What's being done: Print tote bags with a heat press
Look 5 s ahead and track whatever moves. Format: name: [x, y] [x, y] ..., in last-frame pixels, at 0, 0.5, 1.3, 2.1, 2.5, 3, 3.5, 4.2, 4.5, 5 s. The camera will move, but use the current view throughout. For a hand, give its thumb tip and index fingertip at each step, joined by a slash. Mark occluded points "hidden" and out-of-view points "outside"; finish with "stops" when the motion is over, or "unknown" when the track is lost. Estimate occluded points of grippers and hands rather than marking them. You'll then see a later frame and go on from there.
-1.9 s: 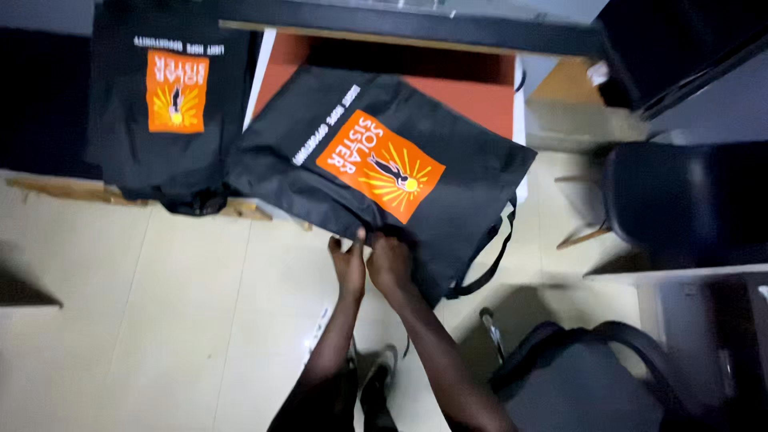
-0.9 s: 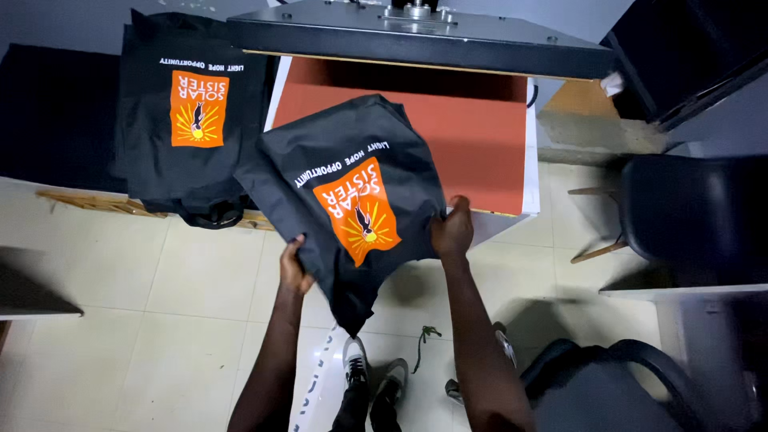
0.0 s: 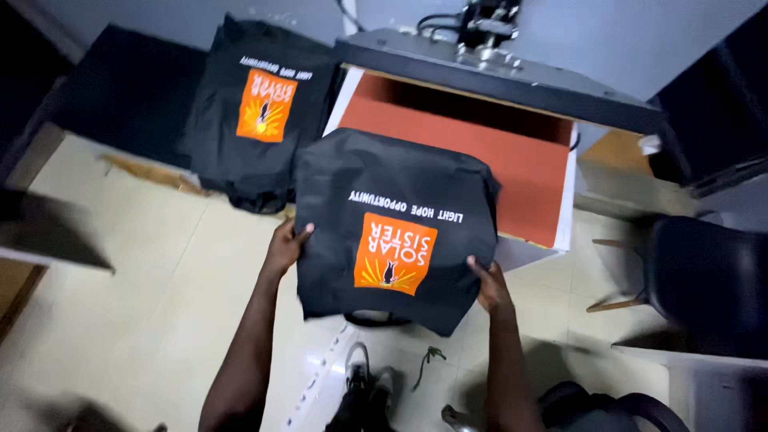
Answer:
black tote bag with orange logo: [396, 234] [354, 238] [127, 217] [57, 131] [93, 97] [153, 99] [158, 104] stops
left hand: [314, 224]/[314, 220] [254, 228]/[260, 221] [51, 242]/[53, 239] outside [52, 96]/[46, 94] [127, 128]/[126, 106] [137, 136]/[137, 117] [179, 104]/[187, 88] [214, 92]/[210, 72] [236, 84]/[222, 58]
right hand: [465, 258]/[468, 246] [430, 235]/[430, 223] [215, 212]/[218, 206] [152, 143]/[156, 154] [156, 105]/[159, 108] [181, 155]/[192, 135] [181, 161]/[195, 140] [192, 124]/[208, 107] [247, 116]/[261, 105] [325, 134]/[337, 136]

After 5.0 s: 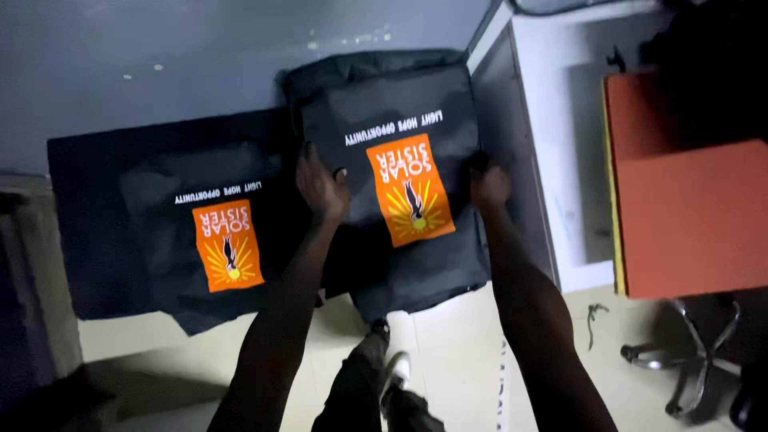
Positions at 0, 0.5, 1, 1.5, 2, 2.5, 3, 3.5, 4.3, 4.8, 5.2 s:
black tote bag with orange logo: [406, 186] [402, 184] [423, 178] [466, 198] [670, 394] [695, 378] [709, 342] outside [766, 274] [752, 271] outside
left hand: [346, 170]/[312, 144] [312, 158]/[309, 163] [298, 142]/[284, 144] [319, 117]/[304, 98] [513, 329]/[524, 254] [653, 308]/[631, 315] [671, 267]/[654, 275] [686, 296]/[664, 290] [645, 263]/[601, 273] [657, 304]/[645, 308] [675, 284]/[653, 282]
right hand: [473, 174]/[485, 167] [479, 175]/[495, 189] [537, 187]/[543, 179] [606, 214]/[617, 195] outside outside outside outside outside outside outside

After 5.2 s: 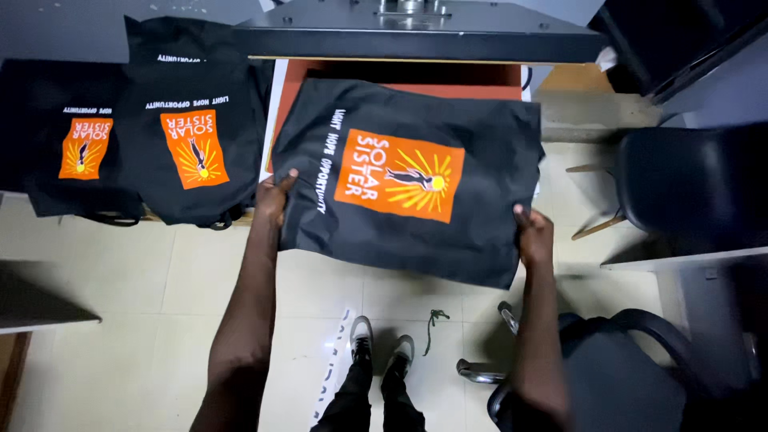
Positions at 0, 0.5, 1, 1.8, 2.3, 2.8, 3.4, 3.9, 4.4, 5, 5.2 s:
black tote bag with orange logo: [403, 178] [424, 172] [397, 151] [410, 133] [407, 136] [410, 135] [405, 131] stops
left hand: [301, 170]/[297, 174] [326, 193]/[318, 186] [274, 177]/[278, 175] [313, 175]/[309, 186] [314, 185]/[301, 184] [324, 177]/[302, 177] [344, 177]/[319, 153] [347, 206]/[337, 162] [369, 186]/[381, 166] [377, 198]/[390, 181] [382, 197]/[395, 178]
right hand: [511, 202]/[512, 220] [525, 211]/[533, 193] [507, 185]/[517, 166] [520, 182]/[539, 181] [511, 195]/[525, 186] [501, 185]/[520, 182] [443, 207]/[460, 178] [466, 204]/[459, 170] [434, 205]/[430, 174] [430, 205]/[430, 176] [453, 207]/[463, 172]

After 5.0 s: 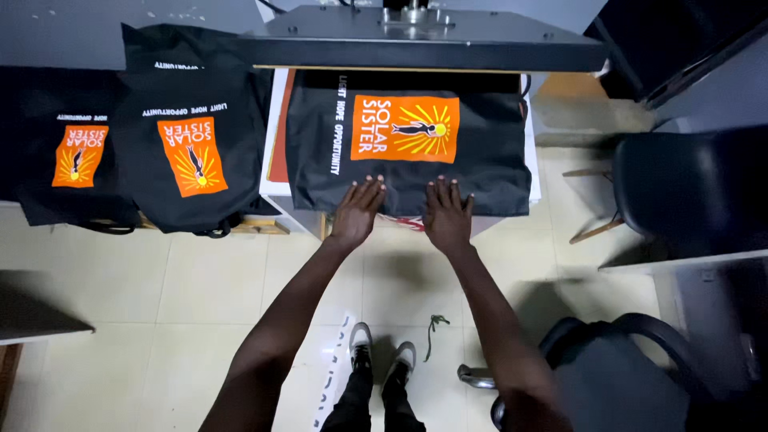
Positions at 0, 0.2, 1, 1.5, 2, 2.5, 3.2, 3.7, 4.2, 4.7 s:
black tote bag with orange logo: [406, 137] [405, 135] [398, 194] stops
black heat press lid with lever handle: [418, 34] [418, 34] [418, 34] [418, 34] [409, 47] [407, 68] [402, 92] [396, 115] [399, 103] [396, 103]
left hand: [376, 208]/[389, 191] [382, 206]/[394, 188] [418, 212]/[428, 197] outside outside outside [410, 120]/[389, 118] [412, 123]/[395, 149] [403, 149]/[397, 144] [396, 162]/[387, 156]
right hand: [430, 214]/[429, 185] [453, 215]/[462, 180] [426, 212]/[422, 193] outside outside outside [405, 123]/[421, 117] [404, 142]/[414, 139] [396, 149]/[406, 151] [390, 146]/[398, 149]

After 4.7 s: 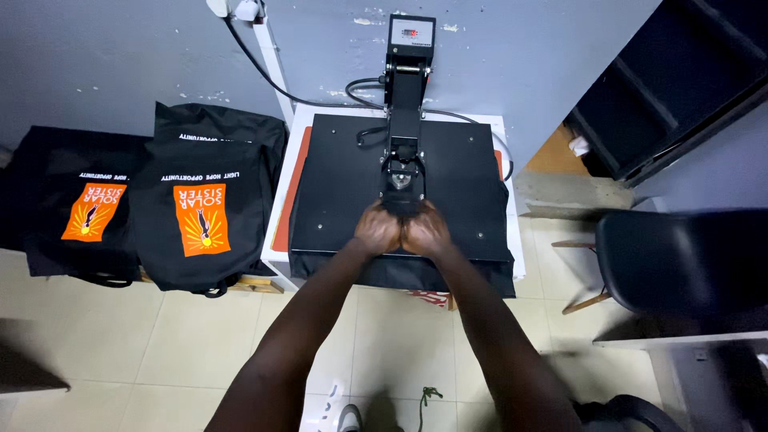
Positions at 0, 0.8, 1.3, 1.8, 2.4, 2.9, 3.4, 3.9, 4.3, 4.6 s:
black heat press lid with lever handle: [402, 182] [401, 182] [401, 184] [402, 181] [401, 182] [401, 180] [401, 186] [403, 181] [406, 172] [408, 151]
left hand: [402, 239]/[394, 232] [416, 232]/[406, 222] [406, 241]/[397, 233] [405, 237]/[395, 229] [405, 233]/[404, 222] [409, 176]/[382, 166] [409, 146]/[397, 169] [405, 144]/[400, 162] [424, 106]/[434, 109] outside
right hand: [399, 229]/[406, 231] [402, 230]/[408, 230] [401, 229]/[407, 228] [404, 227]/[409, 229] [404, 227]/[406, 222] [406, 196]/[415, 164] [409, 148]/[411, 177] [412, 145]/[420, 160] [410, 126]/[426, 139] [437, 7]/outside

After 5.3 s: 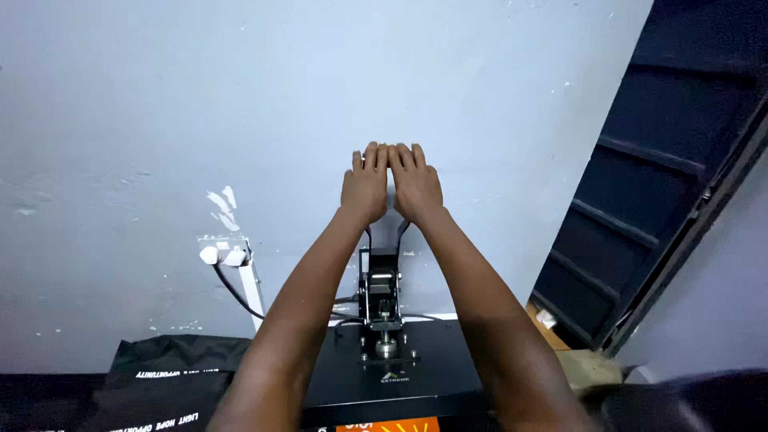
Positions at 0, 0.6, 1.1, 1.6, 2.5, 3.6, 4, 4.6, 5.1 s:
black tote bag with orange logo: [386, 425] [386, 425] [386, 425] [386, 425] outside outside outside outside outside
left hand: [379, 197]/[383, 147] [393, 243]/[392, 205] outside outside outside outside outside outside outside
right hand: [402, 187]/[389, 151] [401, 243]/[395, 206] outside outside outside outside outside outside outside

